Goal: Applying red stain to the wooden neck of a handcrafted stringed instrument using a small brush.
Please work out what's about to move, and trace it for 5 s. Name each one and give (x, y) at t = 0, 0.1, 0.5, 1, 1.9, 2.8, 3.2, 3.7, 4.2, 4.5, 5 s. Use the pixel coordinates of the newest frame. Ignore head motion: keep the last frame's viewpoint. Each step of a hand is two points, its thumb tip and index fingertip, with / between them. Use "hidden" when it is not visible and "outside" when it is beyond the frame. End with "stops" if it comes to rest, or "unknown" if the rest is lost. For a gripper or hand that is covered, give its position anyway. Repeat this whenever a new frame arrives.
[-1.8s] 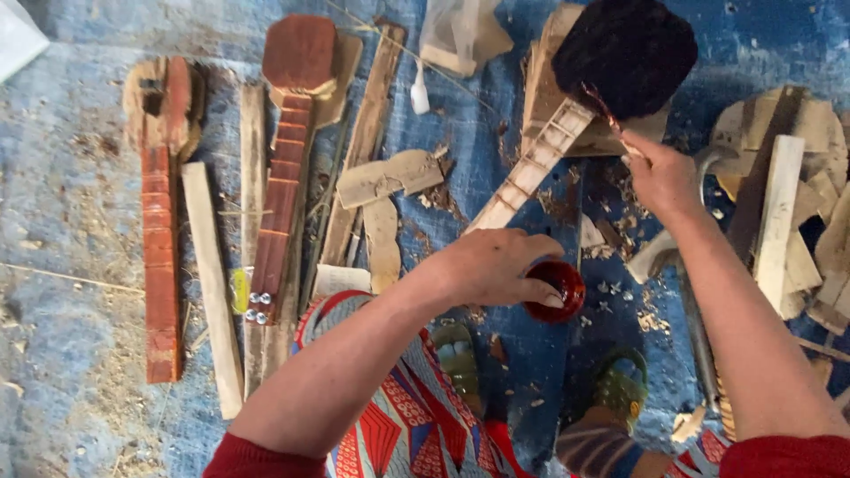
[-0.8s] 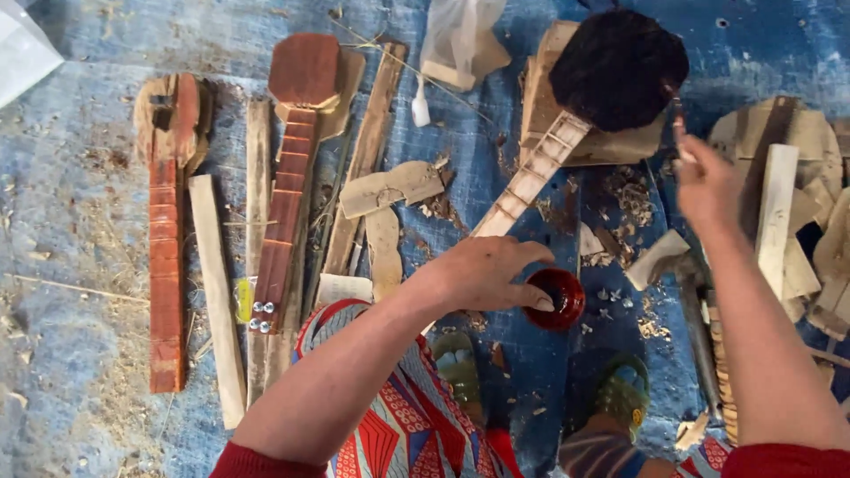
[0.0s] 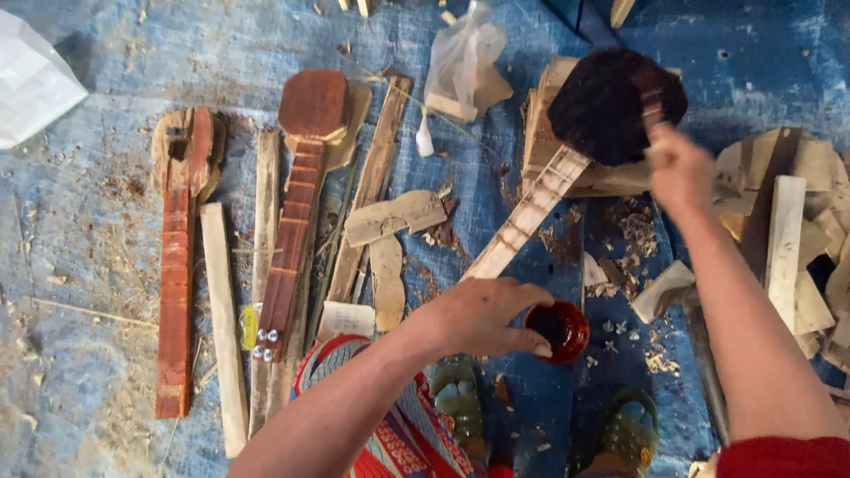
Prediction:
small stain brush: (653, 112) (660, 110) (629, 111) (616, 114) (658, 182) (682, 171) (656, 311) (613, 372) (592, 354) (593, 356) (625, 365)
left hand: (542, 348)/(546, 303) (541, 352)/(544, 304) (544, 359)/(547, 309) (547, 360)/(553, 312) (548, 355)/(552, 301) (541, 343)/(542, 291) (500, 294)/(497, 247) (336, 256)/(334, 232) (435, 364)/(410, 338) (452, 362)/(424, 329) (459, 353)/(436, 319)
right hand: (661, 156)/(656, 132) (669, 148)/(669, 126) (643, 151)/(640, 129) (633, 155)/(631, 129) (666, 218)/(664, 187) (692, 210)/(687, 187) (672, 339)/(667, 314) (625, 394)/(626, 373) (611, 386)/(608, 369) (615, 381)/(611, 366) (648, 381)/(636, 373)

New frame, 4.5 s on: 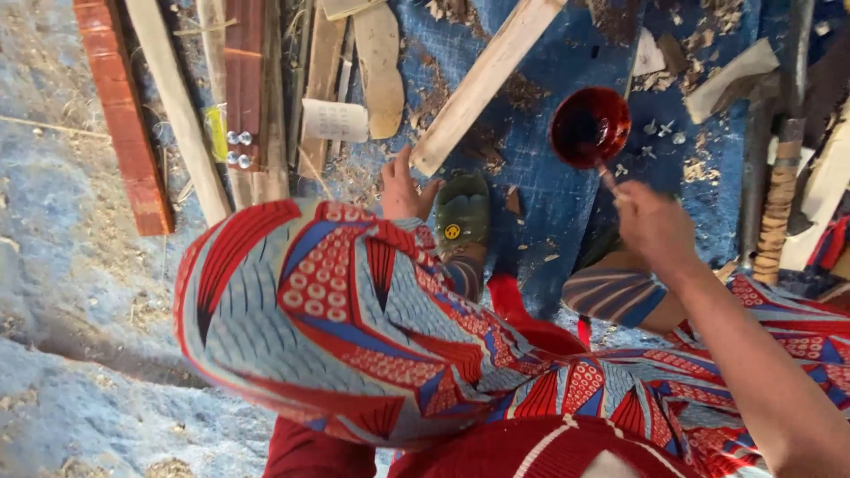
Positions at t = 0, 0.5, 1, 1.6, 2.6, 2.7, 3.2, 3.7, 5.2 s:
small stain brush: (606, 175) (636, 186) (635, 163) outside outside outside (654, 1) outside outside
left hand: (439, 184)/(408, 146) (449, 174)/(423, 133) (469, 147)/(449, 100) (471, 145)/(454, 99) (476, 147)/(456, 103) stops
right hand: (625, 202)/(624, 187) (659, 203)/(647, 194) (667, 183)/(644, 181) (686, 30)/(678, 5) (701, 36)/(687, 8) (695, 33)/(682, 5) (708, 40)/(698, 10) (697, 25)/outside (676, 15)/outside

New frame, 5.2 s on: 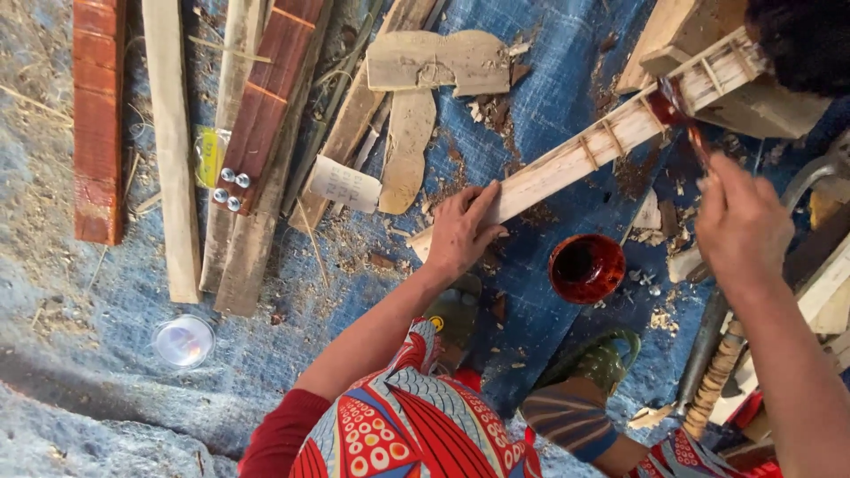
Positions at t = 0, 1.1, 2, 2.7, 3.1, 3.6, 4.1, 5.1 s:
small stain brush: (695, 135) (695, 162) (683, 151) (682, 141) (699, 165) (701, 183) (699, 179) (693, 186)
right hand: (722, 188)/(722, 158) (711, 217)/(719, 189) (700, 204)/(709, 177) (714, 189)/(713, 159) (719, 220)/(726, 188) (715, 236)/(724, 209) (712, 228)/(716, 198) (709, 233)/(714, 205)

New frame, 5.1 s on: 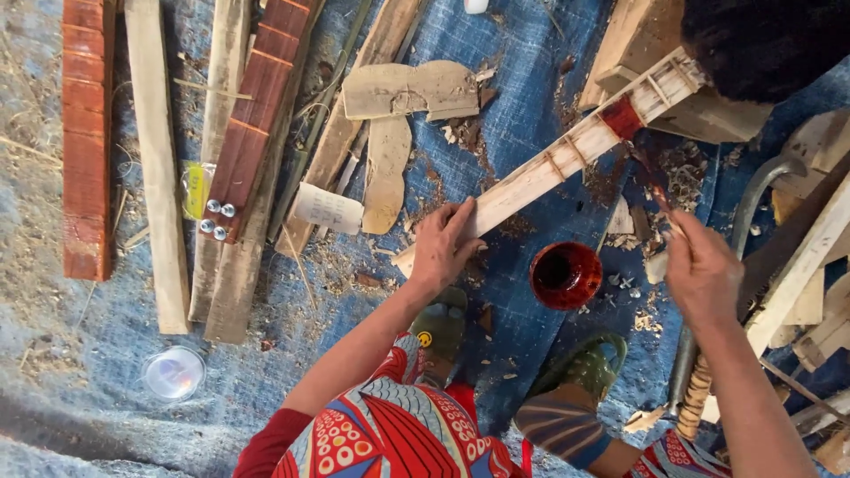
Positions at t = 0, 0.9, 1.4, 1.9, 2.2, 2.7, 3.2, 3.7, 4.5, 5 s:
small stain brush: (657, 193) (669, 189) (613, 305) (591, 311) (657, 280) (680, 146) (669, 134) (672, 134) (669, 121) (673, 129)
right hand: (678, 236)/(679, 209) (685, 237)/(686, 211) (633, 332)/(628, 309) (618, 343)/(610, 325) (682, 302)/(661, 297) (700, 200)/(699, 176) (694, 175)/(689, 146) (706, 175)/(701, 147) (701, 172)/(697, 142) (695, 184)/(699, 154)

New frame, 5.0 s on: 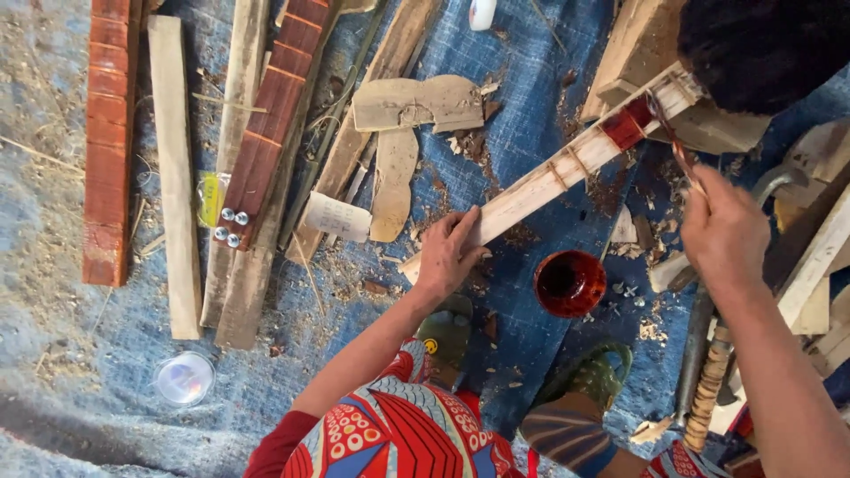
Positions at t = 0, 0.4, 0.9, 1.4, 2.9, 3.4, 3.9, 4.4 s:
small stain brush: (676, 146) (672, 142) (687, 184) (685, 171) (696, 179) (677, 155) (632, 276) (581, 326)
right hand: (698, 199)/(701, 170) (694, 192)/(694, 163) (706, 227)/(711, 201) (706, 214)/(707, 187) (717, 235)/(719, 209) (695, 199)/(696, 171) (651, 319)/(652, 290) (596, 352)/(594, 332)

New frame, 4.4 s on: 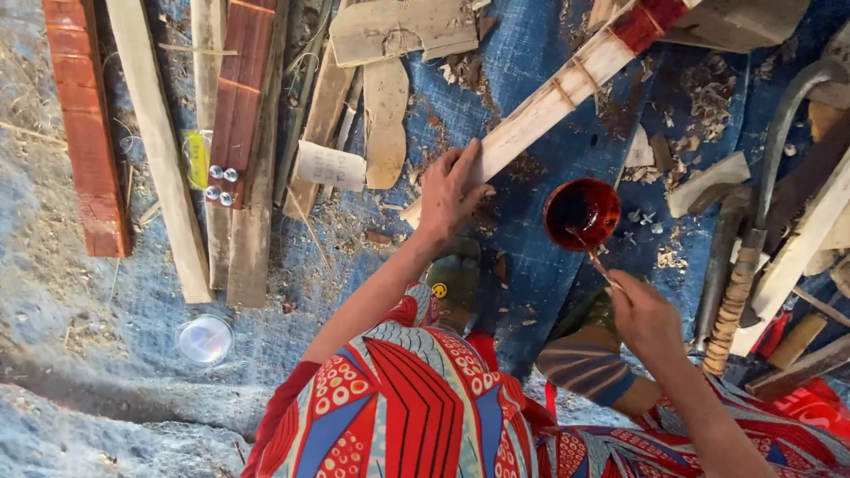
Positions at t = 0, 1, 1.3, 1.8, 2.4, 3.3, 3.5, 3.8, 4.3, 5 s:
small stain brush: (596, 263) (760, 34) (743, 35) (745, 38) (751, 33) (745, 62) (736, 55) (751, 71) (751, 60) (762, 70)
right hand: (612, 288)/(610, 268) (780, 98)/(783, 66) (771, 89)/(763, 61) (783, 94)/(784, 60) (776, 88)/(772, 55) (767, 116)/(767, 86) (758, 113)/(763, 79) (778, 122)/(781, 88) (790, 113)/(785, 80) (791, 124)/(791, 91)

